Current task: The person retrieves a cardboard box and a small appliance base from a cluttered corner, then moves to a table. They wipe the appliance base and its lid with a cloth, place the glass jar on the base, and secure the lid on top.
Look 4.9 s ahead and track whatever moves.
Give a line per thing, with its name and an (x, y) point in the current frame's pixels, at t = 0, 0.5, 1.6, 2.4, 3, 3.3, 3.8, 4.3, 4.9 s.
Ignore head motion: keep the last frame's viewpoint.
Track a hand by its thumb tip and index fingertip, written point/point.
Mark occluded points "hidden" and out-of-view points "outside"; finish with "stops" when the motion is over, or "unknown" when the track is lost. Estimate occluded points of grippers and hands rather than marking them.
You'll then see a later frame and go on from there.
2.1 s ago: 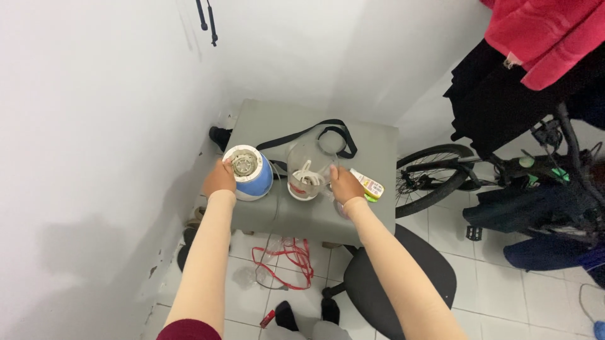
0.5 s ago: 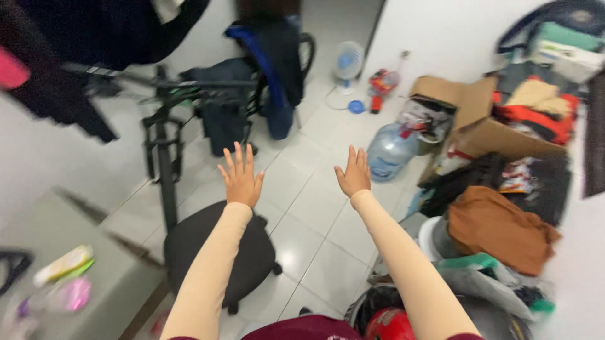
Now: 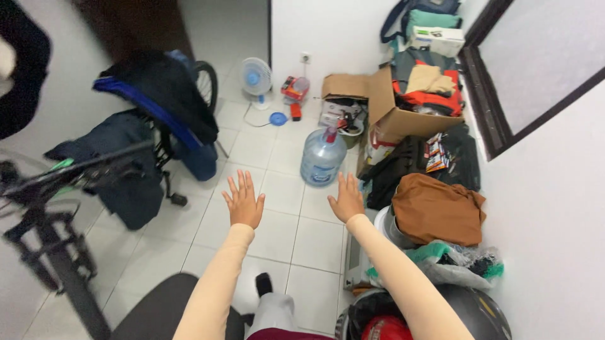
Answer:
round blue blender lid: (278, 119) (278, 119) (278, 119) (278, 119) (278, 119) (278, 119) (278, 119) (277, 119) (283, 65)
left hand: (263, 196)/(247, 174) (230, 117)/(215, 95) (246, 50)/(236, 32) (254, 23)/(249, 11) (264, 39)/(258, 33) (263, 58)/(259, 55) (265, 91)/(261, 86) (262, 101)/(259, 97) (270, 66)/(265, 68)
right hand: (329, 198)/(342, 174) (296, 125)/(302, 95) (287, 58)/(288, 34) (287, 38)/(292, 22) (286, 52)/(288, 39) (283, 71)/(284, 63) (277, 108)/(279, 106) (275, 121)/(275, 119) (278, 64)/(279, 59)

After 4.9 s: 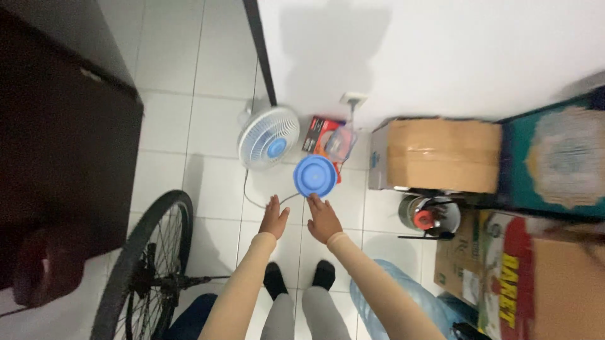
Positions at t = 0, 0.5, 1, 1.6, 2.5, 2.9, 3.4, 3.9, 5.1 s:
round blue blender lid: (315, 177) (385, 200) (571, 330) outside outside outside outside outside outside
left hand: (289, 210)/(276, 197) (381, 208)/(368, 197) (518, 246)/(501, 240) outside outside outside outside outside unknown
right hand: (311, 222)/(309, 197) (377, 273)/(396, 248) outside outside outside outside outside unknown

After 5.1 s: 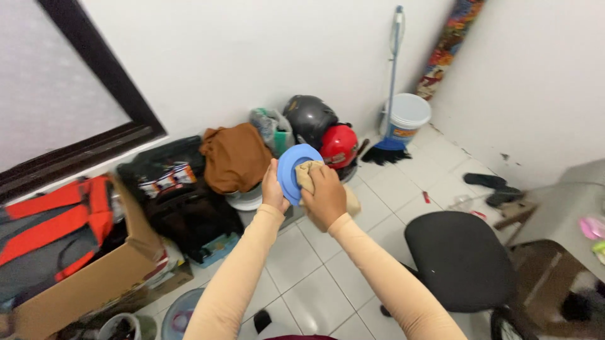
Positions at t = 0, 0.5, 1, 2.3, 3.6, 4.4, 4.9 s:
round blue blender lid: (296, 172) (339, 134) (342, 120) (468, 80) (527, 77) outside outside
beige cloth: (310, 178) (341, 155) (380, 105) (471, 101) (535, 102) (604, 117) outside
left hand: (272, 161)/(283, 164) (313, 125)/(324, 127) (323, 99)/(332, 102) (472, 52)/(469, 78) (540, 62)/(534, 82) outside outside
right hand: (303, 192)/(309, 176) (327, 165)/(331, 157) (367, 99)/(375, 91) (462, 84)/(484, 74) (564, 59)/(575, 58) outside outside

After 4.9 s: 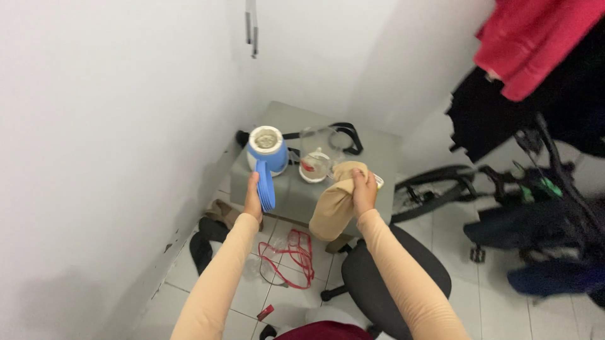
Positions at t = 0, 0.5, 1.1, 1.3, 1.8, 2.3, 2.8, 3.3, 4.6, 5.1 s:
round blue blender lid: (266, 185) (286, 140) (263, 142) (248, 141) (214, 128) (207, 127) (214, 130) (217, 132) (213, 128) (215, 125)
beige cloth: (336, 200) (370, 170) (361, 164) stops
clear blender jar: (319, 156) (319, 156) (317, 153) (319, 133) (270, 106) (266, 111) (263, 106) (266, 110) (255, 108) (259, 110)
left hand: (254, 167)/(254, 168) (265, 136)/(274, 134) (244, 140)/(247, 141) (228, 137)/(233, 139) (192, 119)/(207, 125) (187, 115)/(201, 123) (196, 124)/(206, 127) (197, 123)/(207, 129) (194, 117)/(199, 119) (203, 116)/(204, 113)
right hand: (352, 171)/(355, 170) (383, 132)/(394, 134) (339, 166)/(340, 163) (341, 143)/(349, 143) (285, 116)/(290, 121) (280, 121)/(286, 126) (273, 119)/(287, 122) (284, 121)/(292, 121) (263, 124)/(278, 128) (269, 127)/(282, 130)

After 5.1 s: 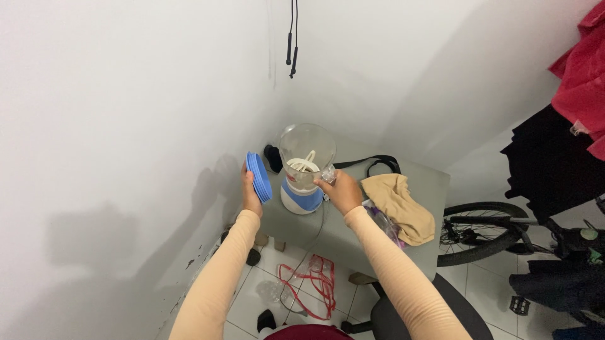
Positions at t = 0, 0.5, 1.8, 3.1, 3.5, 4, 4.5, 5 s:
round blue blender lid: (259, 177) (260, 178) (356, 218) (323, 194) stops
beige cloth: (400, 206) (400, 206) (400, 206) (314, 167) (320, 174) (312, 181) (313, 183) (334, 189)
clear blender jar: (305, 157) (317, 143) (456, 173) (439, 175) stops
left hand: (248, 168)/(246, 157) (248, 171)/(247, 163) (326, 210)/(325, 214) (308, 201)/(288, 167) (307, 199)/(288, 174) (304, 192)/(288, 164) stops
right hand: (318, 181)/(331, 183) (329, 166)/(339, 167) (447, 194)/(465, 195) (314, 166)/(323, 154) (289, 163)/(289, 163) (311, 162)/(311, 159) (296, 197)/(295, 185) (333, 196)/(332, 189)

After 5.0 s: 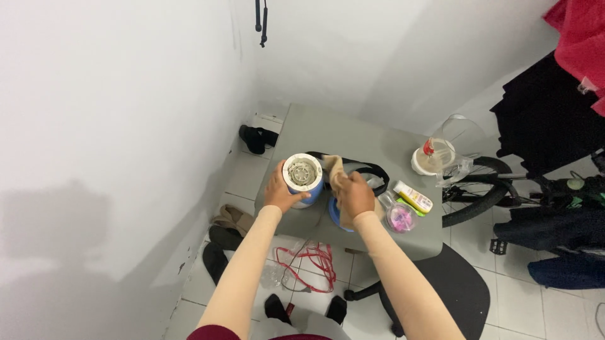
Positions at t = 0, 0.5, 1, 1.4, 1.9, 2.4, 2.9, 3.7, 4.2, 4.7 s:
beige cloth: (337, 177) (318, 167) (317, 173) (312, 174) (321, 177) (342, 181) (307, 209) (335, 197) (331, 192) (307, 188)
blue and white blender base: (302, 179) (296, 178) (297, 177) (289, 171) (299, 177) (302, 177) (302, 176) (305, 177) (299, 173) (294, 164)
left hand: (309, 194)/(284, 160) (308, 189)/(284, 159) (307, 191)/(284, 159) (297, 189)/(282, 160) (309, 192)/(282, 159) (309, 195)/(282, 160) (309, 192)/(285, 159) (317, 184)/(289, 148) (309, 176)/(281, 144) (312, 165)/(282, 144)
right hand: (343, 190)/(339, 182) (313, 191)/(307, 177) (313, 196)/(308, 181) (285, 190)/(285, 185) (315, 158)/(320, 147) (338, 158)/(351, 158) (323, 184)/(323, 168) (345, 208)/(334, 190) (348, 179)/(351, 169) (304, 183)/(312, 168)

